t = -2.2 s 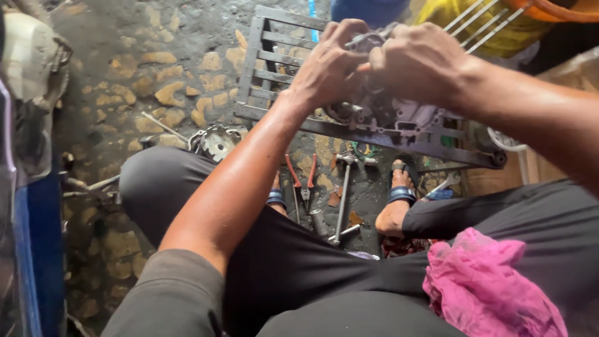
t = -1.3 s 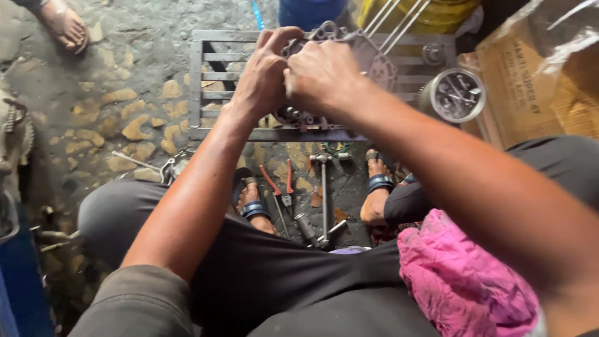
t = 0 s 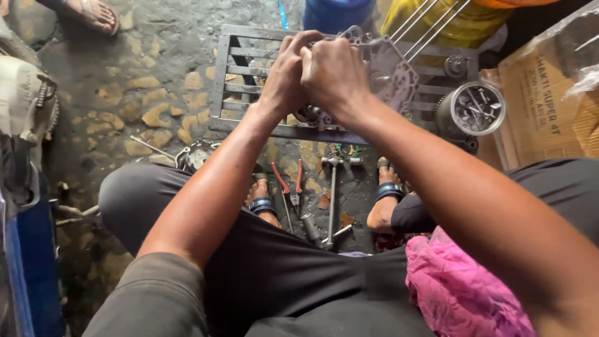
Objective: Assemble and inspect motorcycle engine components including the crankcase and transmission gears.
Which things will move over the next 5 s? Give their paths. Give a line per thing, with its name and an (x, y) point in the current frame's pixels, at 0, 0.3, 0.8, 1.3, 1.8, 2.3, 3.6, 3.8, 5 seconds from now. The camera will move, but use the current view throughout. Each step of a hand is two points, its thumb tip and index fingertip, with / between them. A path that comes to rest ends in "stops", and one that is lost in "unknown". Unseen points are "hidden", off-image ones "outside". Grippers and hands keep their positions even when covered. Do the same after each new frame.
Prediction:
L-shaped steel hex key: hidden hidden (348, 47) (364, 60) (367, 63) (363, 51) (310, 56) stops
left hand: (324, 80)/(325, 54) (316, 78)/(310, 49) (316, 83)/(309, 58) (334, 76)/(328, 69) (325, 77)/(324, 65) (308, 86)/(308, 58) (313, 85)/(304, 74) stops
right hand: (306, 52)/(316, 72) (309, 64)/(313, 63) (362, 21)/(365, 33) (385, 38)/(384, 56) (387, 39)/(384, 53) (379, 52)/(379, 57) (325, 79)/(319, 77) (330, 84)/(322, 79) (328, 71)/(325, 67)

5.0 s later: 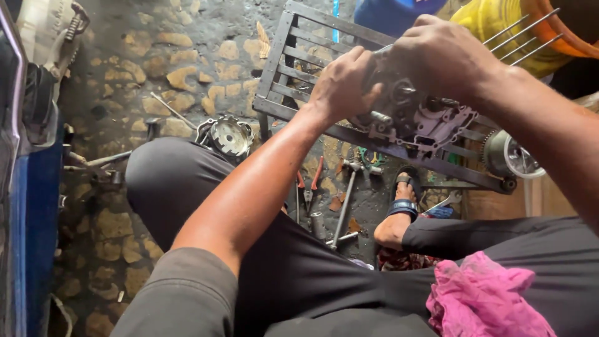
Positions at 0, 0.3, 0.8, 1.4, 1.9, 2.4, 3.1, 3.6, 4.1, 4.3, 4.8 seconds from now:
L-shaped steel hex key: (384, 51) (379, 48) hidden hidden (450, 42) (432, 45) hidden hidden (402, 70) (390, 72) (391, 72)
left hand: (376, 85)/(369, 67) (373, 83)/(362, 67) (374, 83)/(368, 65) (377, 80)/(367, 67) (389, 81)/(396, 72) (393, 83)/(386, 65) (377, 83)/(382, 72) (380, 80)/(385, 71) (384, 80)/(382, 74) (382, 79)/(383, 73) (383, 78)/(379, 69)
right hand: (396, 70)/(394, 65) (394, 70)/(393, 63) (396, 82)/(386, 73) (384, 73)/(396, 74) (462, 46)/(460, 44) (445, 52)/(440, 49) (387, 74)/(396, 73) (400, 92)/(386, 77) (404, 72)/(400, 61) (397, 65)/(392, 78) (387, 88)/(388, 82)

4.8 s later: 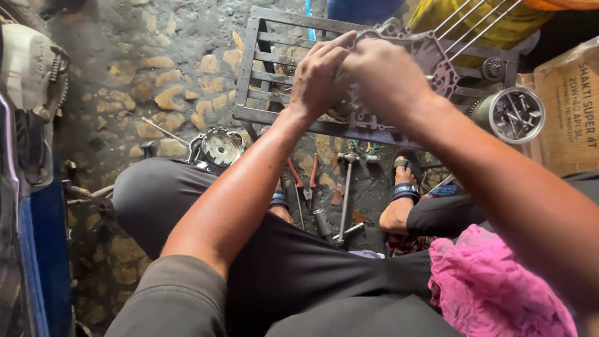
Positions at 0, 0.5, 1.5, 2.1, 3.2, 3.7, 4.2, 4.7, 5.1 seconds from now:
left hand: (351, 70)/(345, 62) (359, 71)/(348, 47) (347, 75)/(349, 46) (347, 72)/(352, 48) (345, 70)/(349, 45) (346, 71)/(354, 56) (343, 72)/(346, 52) (347, 67)/(349, 44) (352, 69)/(349, 50)
right hand: (354, 79)/(355, 73) (365, 61)/(354, 50) (374, 44)/(369, 43) (364, 58)/(365, 39) (362, 61)/(360, 55) (359, 71)/(362, 57) (375, 56)/(364, 37) (352, 62)/(346, 48) (341, 70)/(346, 65)

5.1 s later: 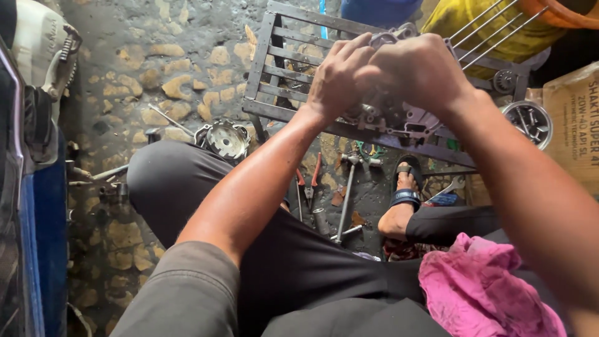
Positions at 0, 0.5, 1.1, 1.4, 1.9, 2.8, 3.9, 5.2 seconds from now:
left hand: (372, 71)/(372, 51) (371, 73)/(370, 48) (370, 73)/(370, 44) (368, 73)/(370, 48) (368, 76)/(369, 47) (375, 71)/(371, 45) (368, 73)/(376, 52) (374, 69)/(385, 53)
right hand: (365, 71)/(370, 66) (382, 65)/(365, 54) (391, 49)/(364, 58) (359, 73)/(359, 69) (397, 45)/(374, 53) (391, 75)/(396, 69) (378, 70)/(397, 86) (379, 62)/(385, 62)

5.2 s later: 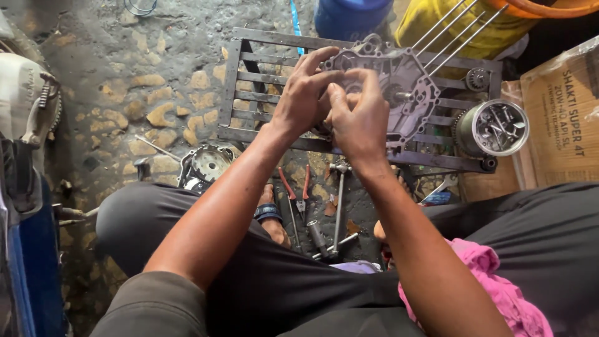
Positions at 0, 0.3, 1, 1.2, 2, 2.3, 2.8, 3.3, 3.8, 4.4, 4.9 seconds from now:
L-shaped steel hex key: hidden hidden hidden hidden hidden hidden (357, 61) hidden hidden hidden (348, 81)
left hand: (336, 88)/(344, 72) (337, 101)/(342, 87) (336, 104)/(342, 87) (335, 99)/(341, 87) (335, 98)/(340, 89) (334, 90)/(342, 84) (336, 91)/(348, 79) (338, 93)/(347, 82) (332, 93)/(344, 79) (338, 94)/(340, 82) (337, 94)/(346, 81)
right hand: (333, 84)/(340, 83) (321, 94)/(320, 88) (345, 85)/(322, 77) (335, 97)/(317, 82) (345, 79)/(324, 78) (333, 88)/(327, 84) (371, 70)/(368, 69) (454, 74)/(453, 75) (378, 102)/(376, 92) (333, 65)/(327, 88) (365, 86)/(343, 68)

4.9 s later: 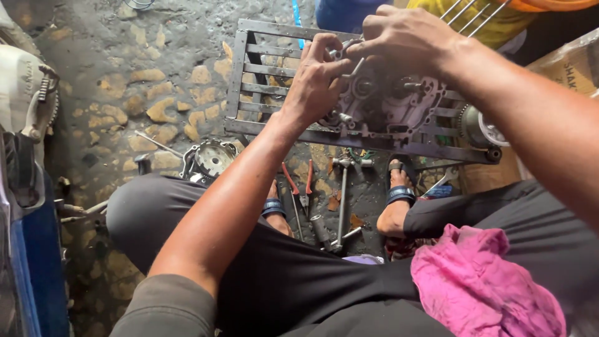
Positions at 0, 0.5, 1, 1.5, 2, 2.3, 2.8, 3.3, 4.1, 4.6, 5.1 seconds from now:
L-shaped steel hex key: (357, 67) (351, 70) (355, 69) hidden hidden hidden hidden hidden hidden hidden (342, 69)
left hand: (345, 81)/(355, 67) (344, 80)/(351, 65) (344, 80)/(350, 68) (349, 77)/(344, 67) (344, 78)/(340, 72) (343, 76)/(344, 69) (343, 76)/(341, 70) (342, 75)/(343, 69) (345, 86)/(338, 31) (355, 67)/(361, 53) (338, 83)/(329, 92)
right hand: (374, 73)/(352, 54) (371, 62)/(349, 54) (369, 57)/(350, 50) (364, 77)/(366, 70) (349, 103)/(356, 83) (347, 48)/(348, 56) (346, 70)/(370, 99) (336, 70)/(348, 73) (359, 74)/(365, 52) (359, 60)/(358, 20) (365, 52)/(366, 49)

